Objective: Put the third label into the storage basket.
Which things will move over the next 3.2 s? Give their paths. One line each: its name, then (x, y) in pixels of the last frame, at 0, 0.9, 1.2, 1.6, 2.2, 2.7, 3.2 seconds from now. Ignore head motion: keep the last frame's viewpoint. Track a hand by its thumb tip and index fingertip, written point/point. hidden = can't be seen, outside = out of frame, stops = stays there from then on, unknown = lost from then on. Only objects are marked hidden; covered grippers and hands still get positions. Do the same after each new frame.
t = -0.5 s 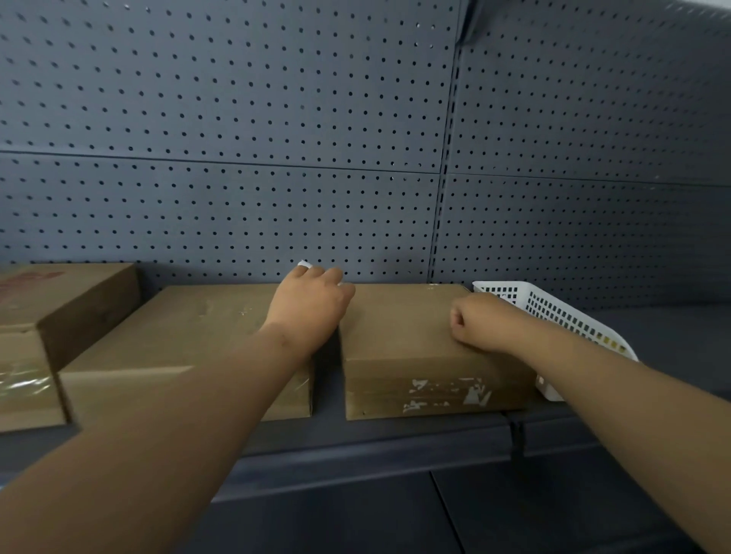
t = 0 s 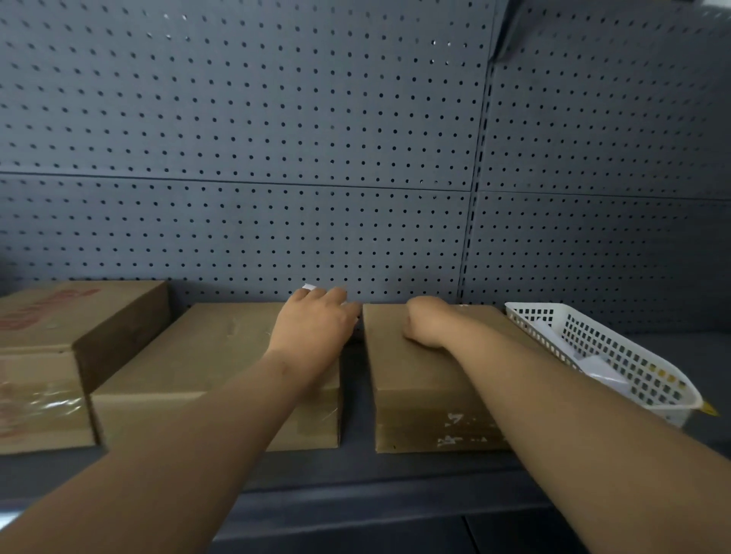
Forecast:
white paper label: (308, 287) (330, 275) (422, 278) (532, 282) (566, 292) (581, 316) (570, 334)
left hand: (334, 332)/(337, 329) (365, 297)/(357, 308) (420, 272)/(409, 281) (539, 262)/(524, 273) (572, 267)/(566, 269) (587, 297)/(581, 294) (563, 307)/(548, 309)
right hand: (411, 324)/(415, 331) (535, 315)/(546, 332) (555, 301)/(559, 309) (574, 277)/(568, 282) (573, 277)/(558, 286) (570, 305)/(572, 309) (569, 324)/(579, 326)

